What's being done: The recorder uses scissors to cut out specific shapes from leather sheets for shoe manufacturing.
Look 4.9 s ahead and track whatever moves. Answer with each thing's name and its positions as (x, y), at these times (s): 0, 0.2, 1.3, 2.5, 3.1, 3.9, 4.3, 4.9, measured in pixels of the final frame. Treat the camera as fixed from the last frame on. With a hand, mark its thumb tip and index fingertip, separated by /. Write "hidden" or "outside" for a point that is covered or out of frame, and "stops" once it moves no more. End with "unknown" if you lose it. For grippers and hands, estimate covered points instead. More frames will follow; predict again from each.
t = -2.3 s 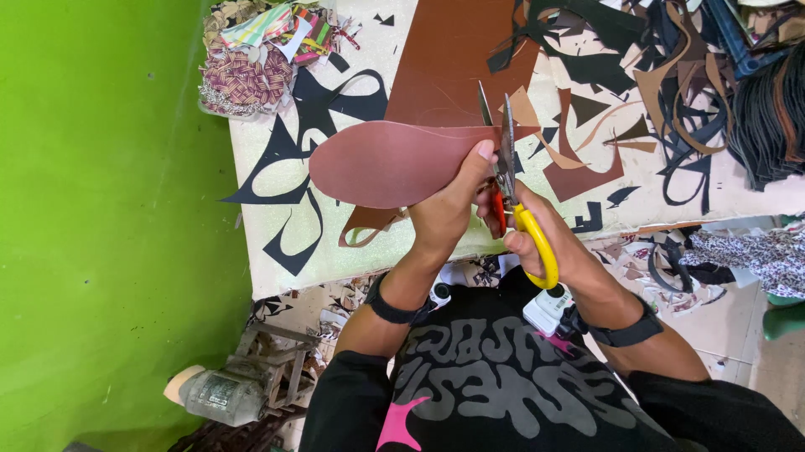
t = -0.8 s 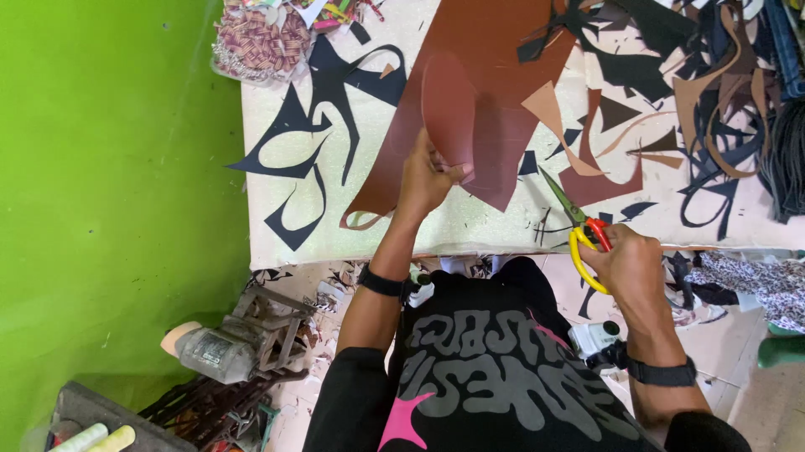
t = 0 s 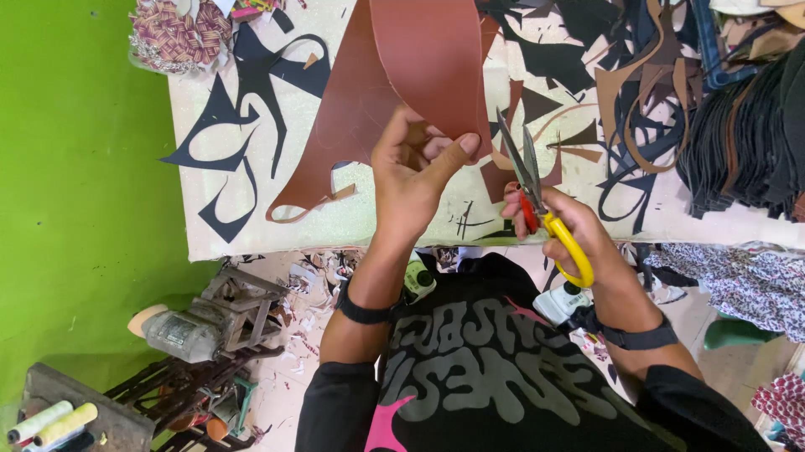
scissors with yellow and red handles: (536, 205) (547, 203) (513, 194) (505, 200) (505, 209) (502, 207) stops
reddish-brown sole-shaped leather piece: (434, 69) (443, 59) (411, 33) (415, 53) (420, 60) (413, 73) (423, 80) (419, 91)
left hand: (469, 140)/(452, 119) (488, 137)/(467, 116) (476, 148)/(448, 127) (474, 165)/(455, 138) (456, 152)/(454, 148) (457, 159)/(461, 153) (464, 165)/(470, 164) (468, 166)/(473, 165)
right hand: (550, 255)/(512, 193) (567, 260)/(517, 190) (513, 264)/(494, 203) (522, 285)/(492, 218) (530, 286)/(480, 216) (526, 287)/(473, 213) (520, 285)/(468, 207) (520, 268)/(471, 204)

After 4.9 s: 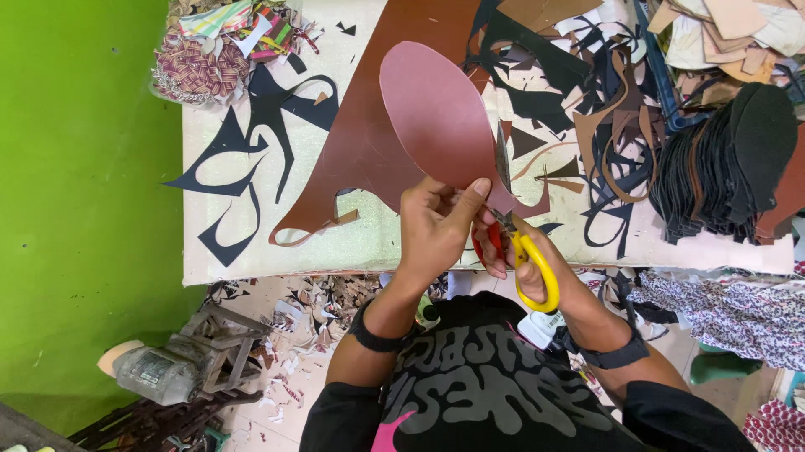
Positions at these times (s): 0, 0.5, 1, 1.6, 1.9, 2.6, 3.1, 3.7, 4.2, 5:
reddish-brown sole-shaped leather piece: (443, 123) (445, 130) (442, 136) (442, 143) (439, 147) (439, 155) (437, 156) (445, 158) (444, 160) (438, 168)
left hand: (484, 184)/(486, 185) (484, 190)/(487, 193) (484, 193)/(487, 194) (476, 175)/(480, 183) (475, 178)/(481, 185) (474, 182)/(481, 188) (470, 183)/(476, 190) (471, 192)/(473, 196) (473, 191)/(476, 200) (474, 192)/(477, 203)
right hand: (532, 270)/(480, 222) (528, 270)/(484, 226) (525, 264)/(482, 223) (535, 274)/(482, 220) (533, 272)/(489, 244) (527, 268)/(484, 220) (531, 265)/(485, 214) (538, 275)/(481, 209) (536, 280)/(482, 215) (510, 246)/(481, 236)

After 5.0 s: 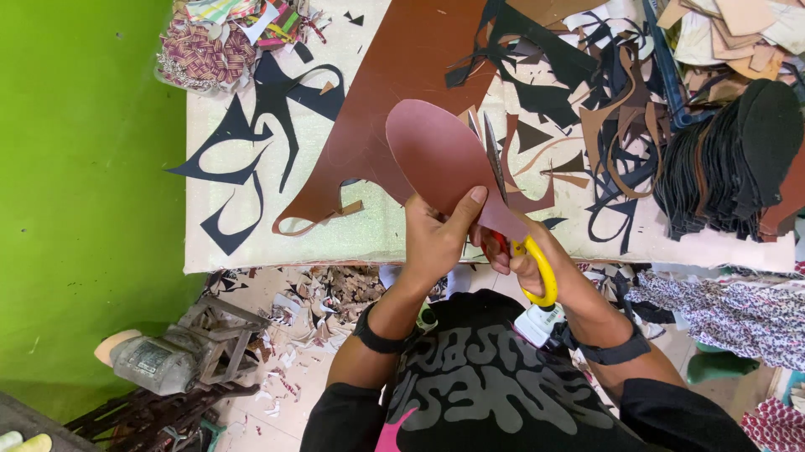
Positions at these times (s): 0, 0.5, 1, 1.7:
right hand: (515, 245)/(484, 235) (520, 260)/(498, 208) (511, 253)/(499, 211) (519, 262)/(479, 233)

